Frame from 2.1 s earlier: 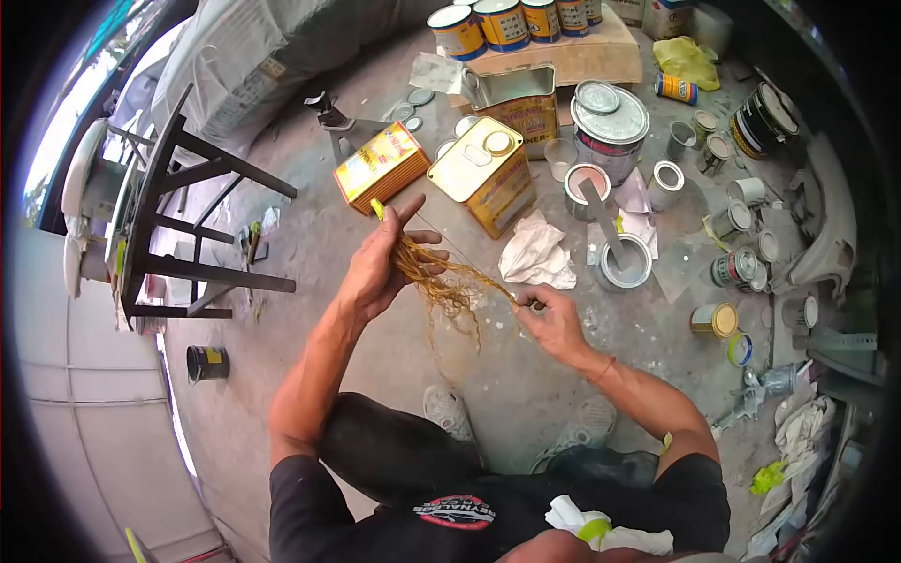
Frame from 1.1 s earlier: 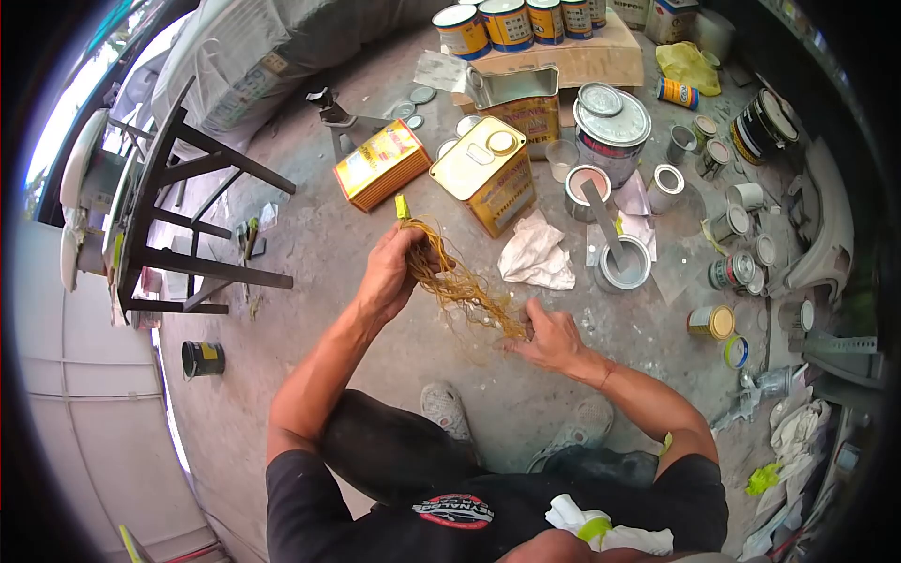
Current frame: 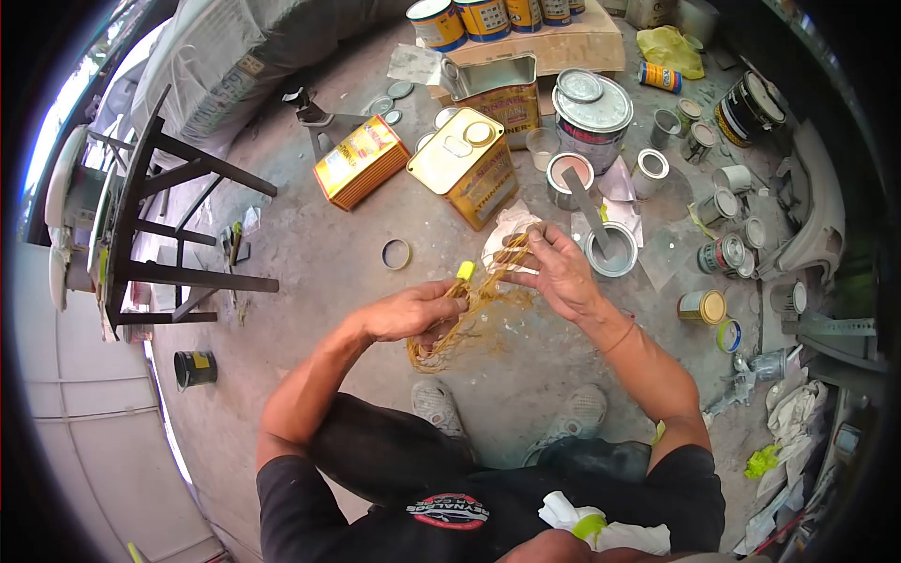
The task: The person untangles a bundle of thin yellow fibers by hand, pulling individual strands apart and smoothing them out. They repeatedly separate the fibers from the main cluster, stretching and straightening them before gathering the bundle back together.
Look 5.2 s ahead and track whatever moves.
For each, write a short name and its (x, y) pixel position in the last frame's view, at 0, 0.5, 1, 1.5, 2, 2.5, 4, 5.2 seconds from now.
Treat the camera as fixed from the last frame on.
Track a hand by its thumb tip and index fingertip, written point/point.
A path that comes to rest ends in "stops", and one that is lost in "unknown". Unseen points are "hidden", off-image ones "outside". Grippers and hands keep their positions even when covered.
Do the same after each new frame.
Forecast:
bundle of yellow fibers with taped end: (453, 321) (416, 229) (310, 272) (468, 278) (510, 334) (498, 331) (493, 286) (326, 308)
left hand: (462, 290)/(464, 306) (381, 236)/(374, 232) (311, 226)/(306, 229) (496, 314)/(496, 268) (458, 317)/(464, 301) (511, 430)/(509, 425) (491, 250)/(498, 247) (329, 291)/(333, 283)
right hand: (533, 227)/(521, 230) (554, 230)/(563, 230) (587, 302)/(584, 271) (494, 258)/(495, 243) (568, 248)/(569, 242) (564, 272)/(564, 263) (504, 280)/(518, 282) (568, 276)/(582, 271)

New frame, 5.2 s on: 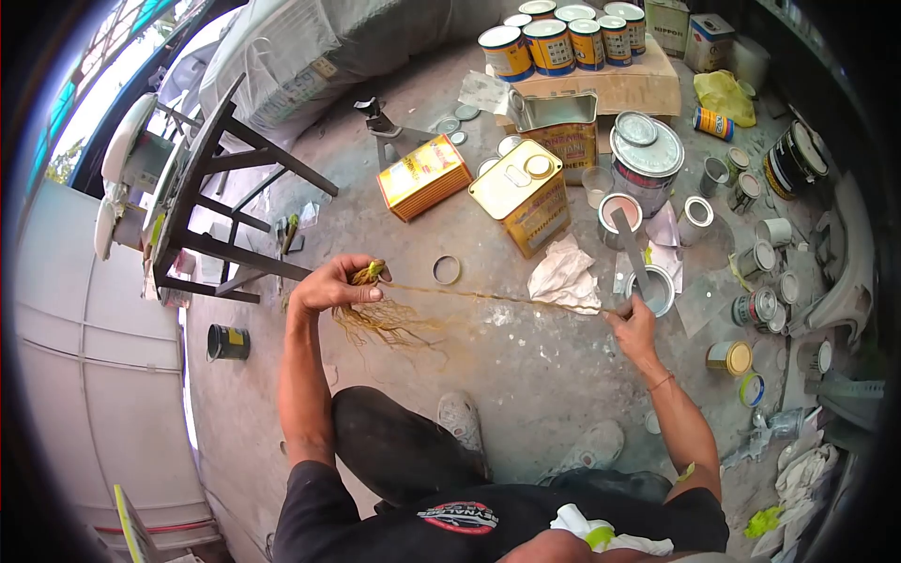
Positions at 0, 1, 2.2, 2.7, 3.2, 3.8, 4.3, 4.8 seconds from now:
bundle of yellow fibers with taped end: (377, 307) (503, 326) (421, 295) (493, 326) (428, 267) (411, 278) (477, 299) (461, 285)
left hand: (385, 291)/(388, 285) (511, 286)/(507, 297) (521, 327)/(519, 315) (520, 318)/(509, 310) (425, 220)/(420, 218) (399, 209)/(397, 226) (508, 295)/(482, 299) (459, 241)/(444, 248)
right hand: (606, 311)/(619, 308) (544, 311)/(525, 322) (556, 316)/(546, 293) (550, 330)/(544, 323) (561, 323)/(560, 319) (570, 335)/(581, 324) (526, 310)/(526, 291) (532, 320)/(524, 327)

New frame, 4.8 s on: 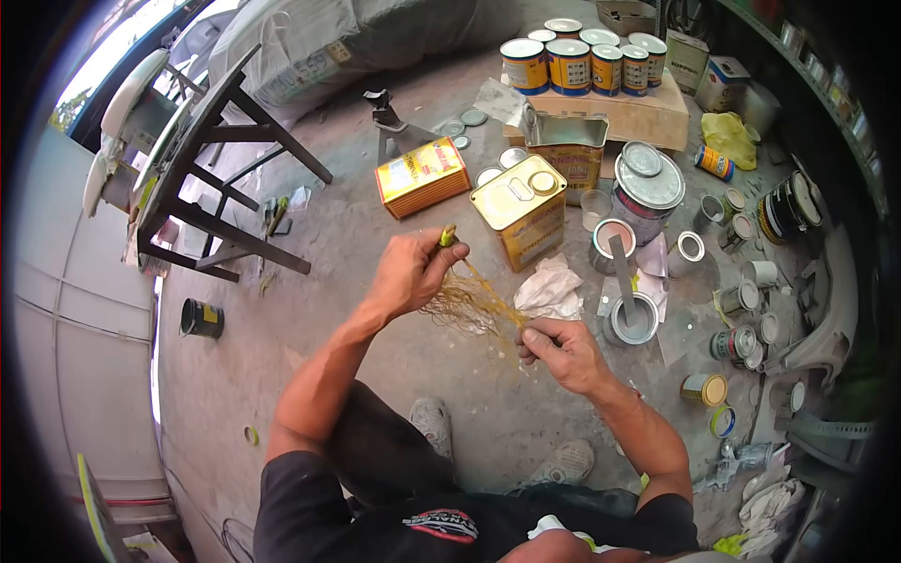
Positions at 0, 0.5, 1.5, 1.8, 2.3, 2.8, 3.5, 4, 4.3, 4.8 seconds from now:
bundle of yellow fibers with taped end: (462, 293) (357, 246) (499, 359) (477, 303) (357, 264) (454, 277) (459, 323) (473, 313) (467, 304) (467, 328)
left hand: (465, 248)/(448, 252) (342, 193)/(335, 206) (520, 322)/(515, 307) (479, 278)/(479, 275) (314, 192)/(320, 200) (478, 267)/(463, 280) (492, 287)/(482, 305) (486, 279)/(479, 288) (483, 277)/(466, 296) (473, 256)/(465, 279)
right hand: (528, 335)/(517, 341) (535, 356)/(527, 364) (535, 329)/(537, 323) (533, 338)/(527, 347) (539, 354)/(541, 351) (527, 331)/(543, 304) (548, 321)/(555, 314) (511, 362)/(499, 370) (509, 363)/(517, 358) (520, 327)/(522, 325)

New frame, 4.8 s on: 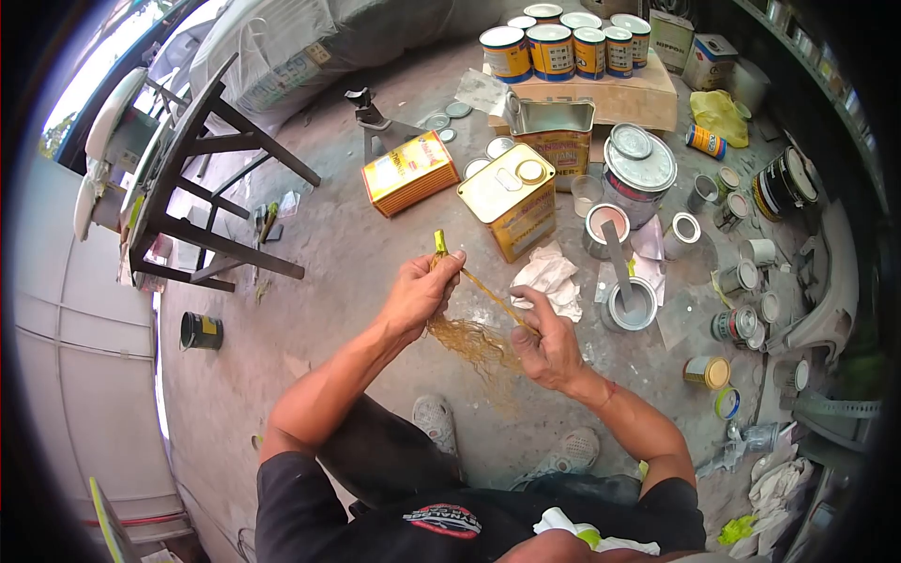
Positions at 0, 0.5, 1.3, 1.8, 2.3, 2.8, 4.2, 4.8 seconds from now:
bundle of yellow fibers with taped end: (459, 327) (452, 303) (427, 295) (400, 266) (365, 264) (353, 265) (345, 266) (364, 258)
left hand: (461, 253)/(454, 276) (463, 257)/(459, 285) (431, 226)/(430, 250) (387, 201)/(393, 221) (327, 189)/(335, 207) (302, 192)/(313, 211) (301, 201)/(311, 215) (310, 200)/(322, 207)
right hand: (513, 323)/(515, 320) (506, 318)/(498, 318) (504, 309)/(509, 315) (491, 347)/(498, 350) (481, 352)/(503, 355) (503, 370)/(497, 382) (535, 341)/(535, 338) (542, 345)/(548, 345)

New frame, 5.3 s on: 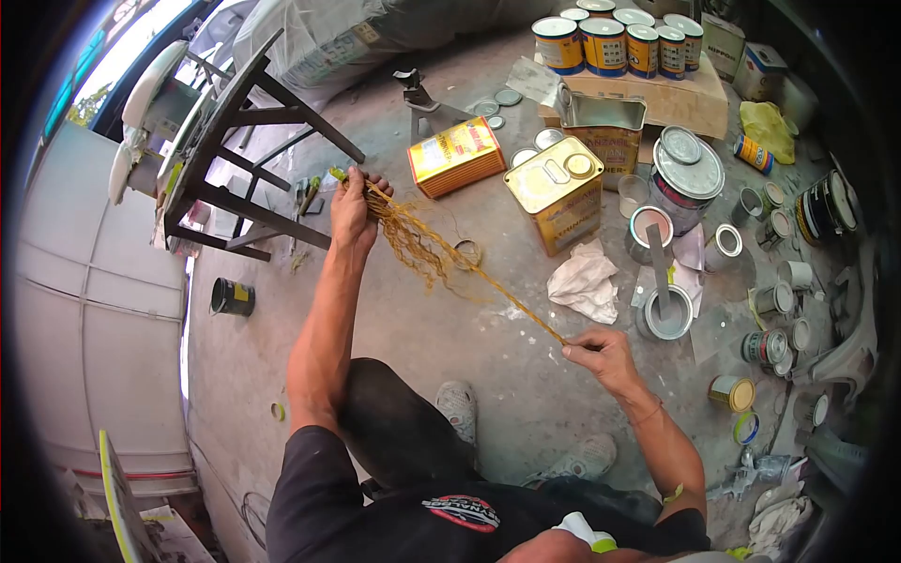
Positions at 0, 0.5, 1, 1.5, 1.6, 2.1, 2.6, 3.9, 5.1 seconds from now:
bundle of yellow fibers with taped end: (403, 234) (416, 235) (408, 236) (392, 236) (393, 236) (426, 273) (540, 340) (508, 298) (427, 270)
left hand: (352, 166)/(363, 176) (371, 168)/(380, 177) (345, 166)/(355, 177) (331, 172)/(341, 182) (331, 172)/(341, 182) (449, 243)/(435, 234) (558, 348)/(572, 327) (516, 239)/(514, 263) (451, 271)/(442, 268)
right hand: (566, 354)/(568, 346) (569, 346)/(586, 349) (568, 354)/(560, 370) (568, 360)/(567, 355) (571, 354)/(572, 348) (572, 346)/(589, 346) (563, 358)/(580, 353) (579, 374)/(584, 378) (633, 346)/(636, 336)

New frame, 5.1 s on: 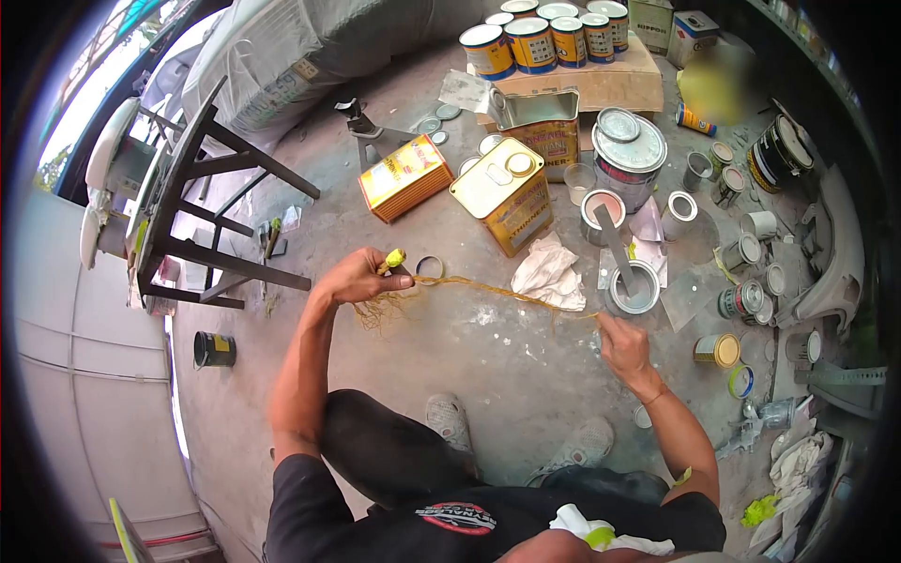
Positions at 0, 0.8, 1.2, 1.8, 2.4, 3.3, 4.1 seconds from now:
bundle of yellow fibers with taped end: (387, 289) (469, 301) (435, 332) (480, 320) (475, 286) (466, 290) (472, 295)
left hand: (410, 286)/(402, 284) (489, 320)/(471, 314) (477, 316)/(474, 305) (488, 295)/(491, 287) (475, 258)/(467, 262) (458, 245)/(475, 266) (469, 260)/(479, 278)
right hand: (602, 326)/(603, 315) (511, 365)/(512, 361) (545, 318)/(559, 322) (515, 340)/(500, 341) (502, 324)/(528, 331) (500, 317)/(509, 310) (509, 330)/(509, 325)

